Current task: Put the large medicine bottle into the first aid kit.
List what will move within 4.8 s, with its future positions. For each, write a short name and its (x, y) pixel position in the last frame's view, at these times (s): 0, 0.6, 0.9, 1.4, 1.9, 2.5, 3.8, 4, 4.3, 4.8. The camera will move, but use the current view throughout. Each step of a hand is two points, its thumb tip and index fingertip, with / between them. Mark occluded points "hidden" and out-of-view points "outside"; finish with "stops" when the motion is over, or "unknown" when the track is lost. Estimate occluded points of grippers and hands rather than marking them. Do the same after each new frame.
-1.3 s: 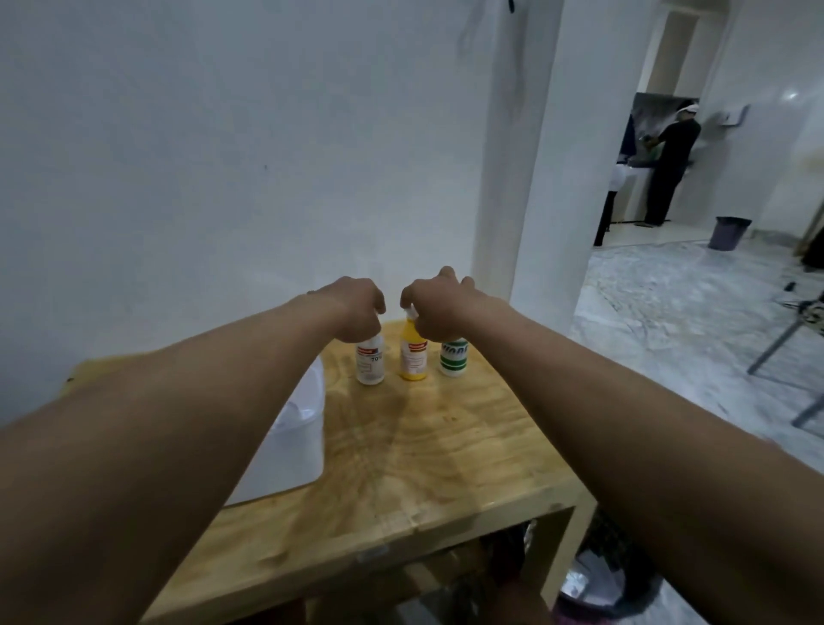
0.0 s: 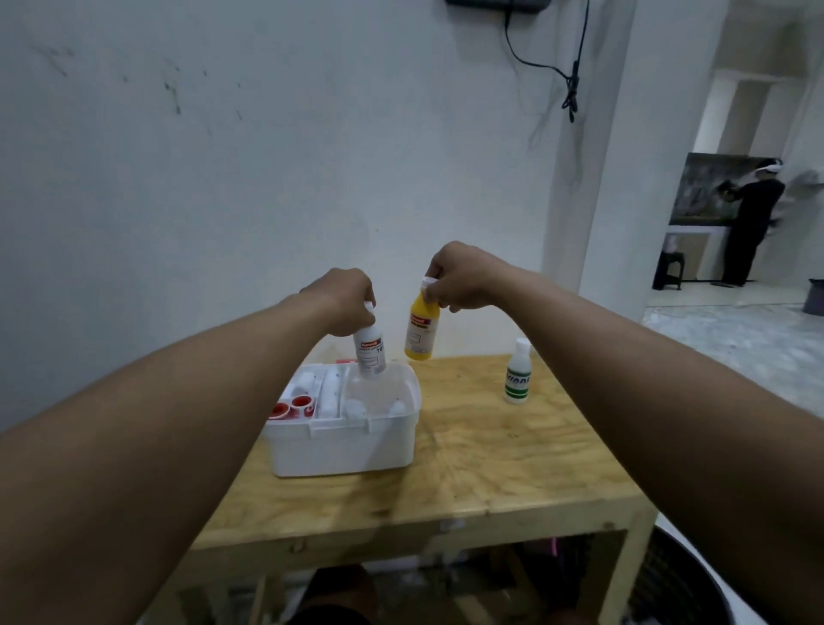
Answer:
white bottle with red label: (369, 344) (362, 376) (360, 384) (360, 391) (360, 383) stops
yellow medicine bottle: (421, 325) (398, 353) (392, 375) (393, 387) stops
white bottle with green label: (518, 375) (518, 375) (518, 375) (518, 375) (518, 375) (518, 375) (409, 346) (385, 358) (373, 378) (374, 394)
left hand: (371, 314)/(370, 303) (371, 352)/(368, 338) (369, 362)/(368, 348) (366, 369)/(364, 354) (360, 359)/(360, 347) (351, 401)/(333, 380) (355, 425)/(327, 389) stops
right hand: (429, 287)/(433, 290) (402, 317)/(406, 315) (392, 346)/(397, 343) (393, 367)/(395, 359) (417, 350)/(406, 335) (495, 350)/(493, 328) (413, 308)/(412, 297) (391, 319)/(388, 309) (379, 350)/(373, 340) (378, 379)/(376, 375)

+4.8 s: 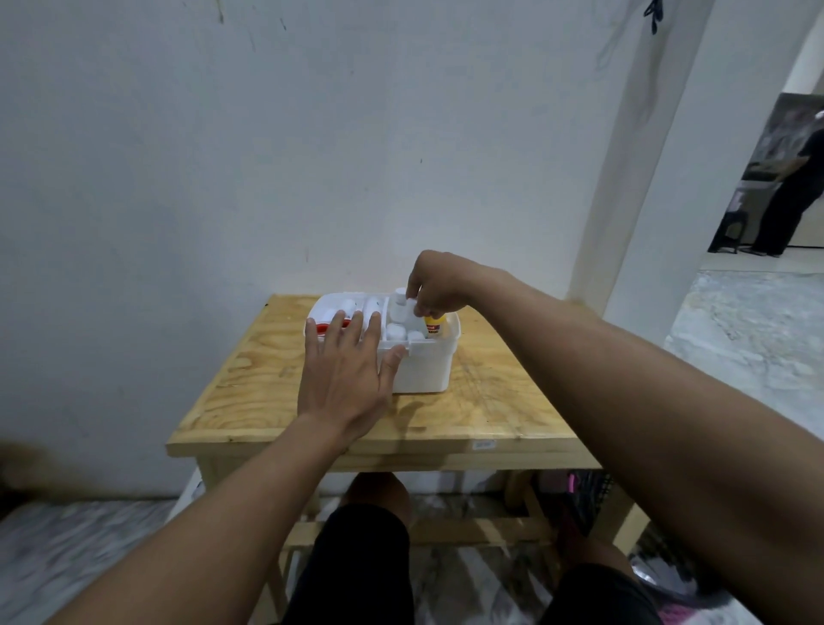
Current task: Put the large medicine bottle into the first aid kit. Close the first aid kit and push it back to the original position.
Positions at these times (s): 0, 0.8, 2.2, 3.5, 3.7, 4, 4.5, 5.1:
white first aid kit with clear lid: (386, 349) (386, 349) (383, 337) (380, 348) (381, 350) (380, 348) (380, 342) (422, 300)
left hand: (396, 345)/(373, 317) (365, 250)/(355, 255) (308, 207)/(320, 231) (361, 332)/(327, 284) (365, 333)/(328, 287) (373, 353)/(328, 293) (363, 366)/(321, 301) (402, 326)/(374, 272)
right hand: (419, 307)/(416, 304) (428, 261)/(443, 271) (438, 197)/(446, 225) (399, 328)/(437, 283) (398, 339)/(435, 283) (399, 343)/(435, 285) (414, 366)/(451, 291) (447, 324)/(465, 279)

